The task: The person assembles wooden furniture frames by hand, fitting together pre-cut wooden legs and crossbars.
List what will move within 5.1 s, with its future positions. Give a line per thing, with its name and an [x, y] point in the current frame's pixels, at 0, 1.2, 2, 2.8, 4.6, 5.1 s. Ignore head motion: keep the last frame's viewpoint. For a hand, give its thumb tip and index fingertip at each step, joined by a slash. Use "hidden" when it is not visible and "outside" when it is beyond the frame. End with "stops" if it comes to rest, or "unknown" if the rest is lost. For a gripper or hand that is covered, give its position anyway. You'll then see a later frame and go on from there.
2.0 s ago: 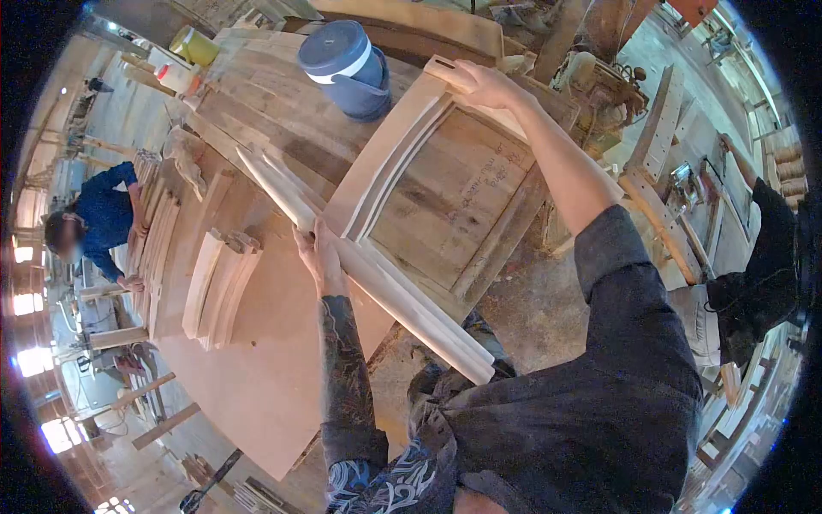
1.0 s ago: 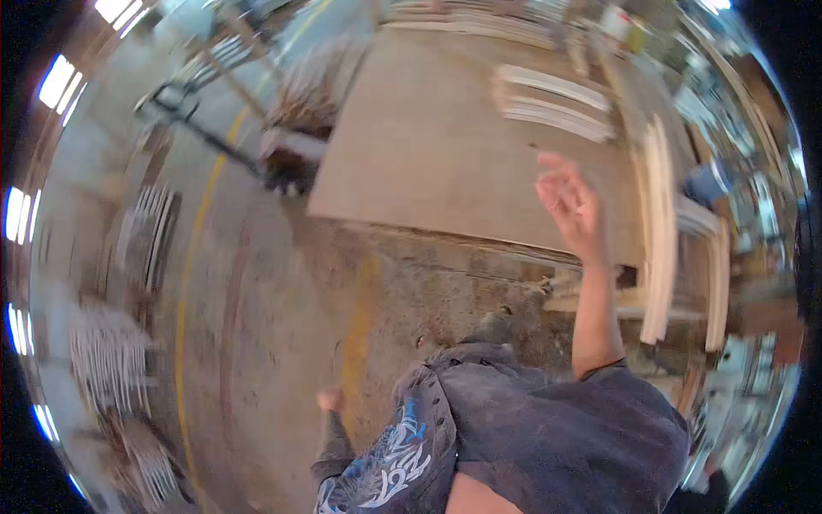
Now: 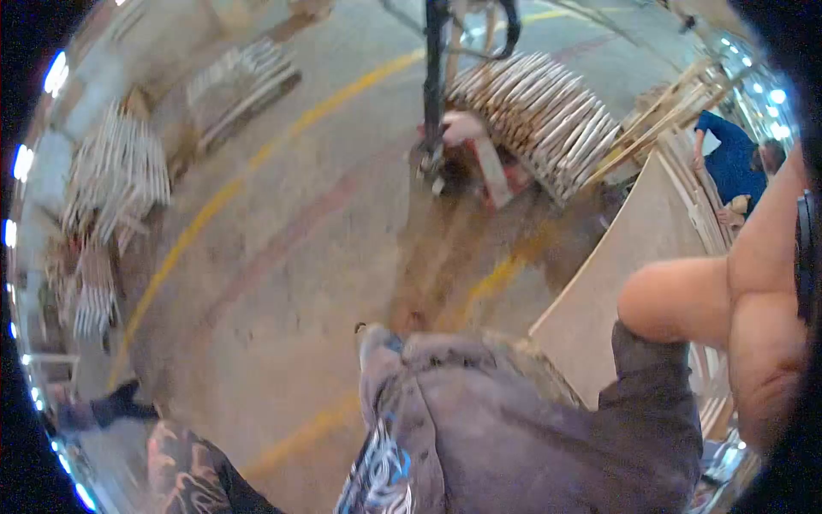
left hand: [275, 498]/[270, 469] outside [693, 243]/[700, 239] [706, 245]/[715, 241] unknown

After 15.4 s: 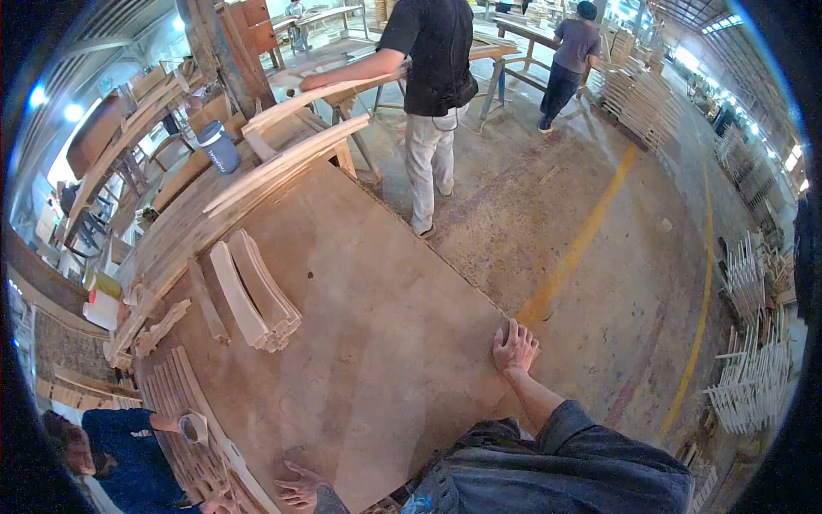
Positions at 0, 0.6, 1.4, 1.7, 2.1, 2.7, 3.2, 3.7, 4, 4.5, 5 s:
right hand: [501, 333]/[513, 321] [501, 334]/[514, 321] [501, 333]/[514, 321] [501, 334]/[514, 321] [501, 333]/[514, 320] [498, 331]/[511, 318] [498, 330]/[512, 318] [497, 332]/[512, 320] [497, 329]/[511, 315] [381, 407]/[384, 383] [368, 418]/[364, 395]

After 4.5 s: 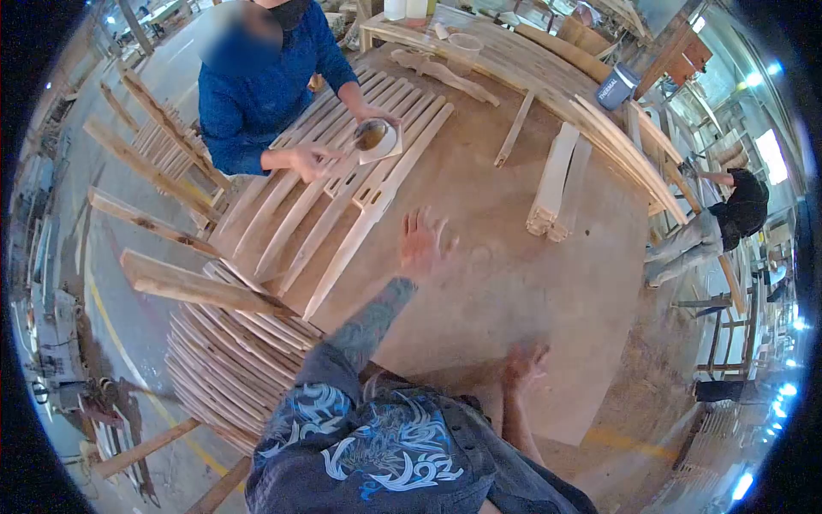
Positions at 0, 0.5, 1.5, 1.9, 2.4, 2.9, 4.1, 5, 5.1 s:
long curved wooden leg: [372, 211] [372, 211] [375, 211] [388, 210] [471, 268] [485, 339] [504, 337] [495, 330] [493, 327]
curved wooden crossbar: [554, 171] [554, 171] [554, 171] [554, 171] [554, 171] [559, 170] [584, 279] [545, 299] [547, 303]
left hand: [454, 240]/[442, 218] [472, 229]/[459, 209] [418, 173]/[417, 154] [421, 191]/[421, 175] [495, 270]/[498, 251] [533, 349]/[544, 340] [535, 300]/[536, 268] [493, 338]/[500, 290] [516, 346]/[525, 285]
right hand: [519, 349]/[540, 343] [506, 342]/[527, 330] [506, 342]/[527, 331] [506, 343]/[528, 332] [591, 262]/[605, 252] [534, 213]/[554, 197] [537, 323]/[539, 314] [518, 328]/[522, 316] [517, 329]/[521, 318]

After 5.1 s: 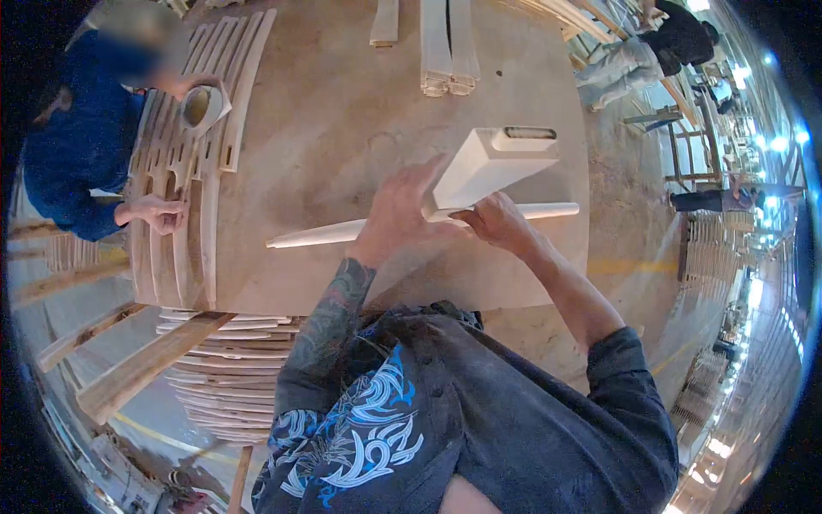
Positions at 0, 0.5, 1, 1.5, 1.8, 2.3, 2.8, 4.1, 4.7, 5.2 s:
long curved wooden leg: [430, 220] [419, 221] [422, 226] [426, 231] [435, 232] [438, 237] [438, 237] [432, 190] stops
curved wooden crossbar: [478, 171] [455, 128] [447, 117] [464, 210] [465, 217] [438, 328] [462, 332] [480, 131] [472, 134] [468, 133]
short tapered wooden leg: [245, 90] [245, 90] [258, 86] [260, 78] [328, 86] [449, 135] [590, 161] [639, 132] [642, 126] [641, 115]
left hand: [460, 240]/[440, 162] [331, 161]/[304, 142] [263, 107]/[246, 103] [263, 115]/[251, 115] [341, 95]/[340, 109] [487, 136]/[492, 147] [433, 472]/[503, 399] [555, 114]/[550, 83] [562, 103]/[556, 71] [557, 100]/[553, 70]
right hand: [456, 214]/[455, 199] [449, 233]/[449, 200] [437, 227]/[447, 208] [442, 245]/[447, 227] [454, 246]/[454, 226] [476, 183]/[493, 143] [646, 162]/[642, 143] [603, 109]/[612, 67] [593, 93]/[610, 47] [589, 98]/[597, 33]

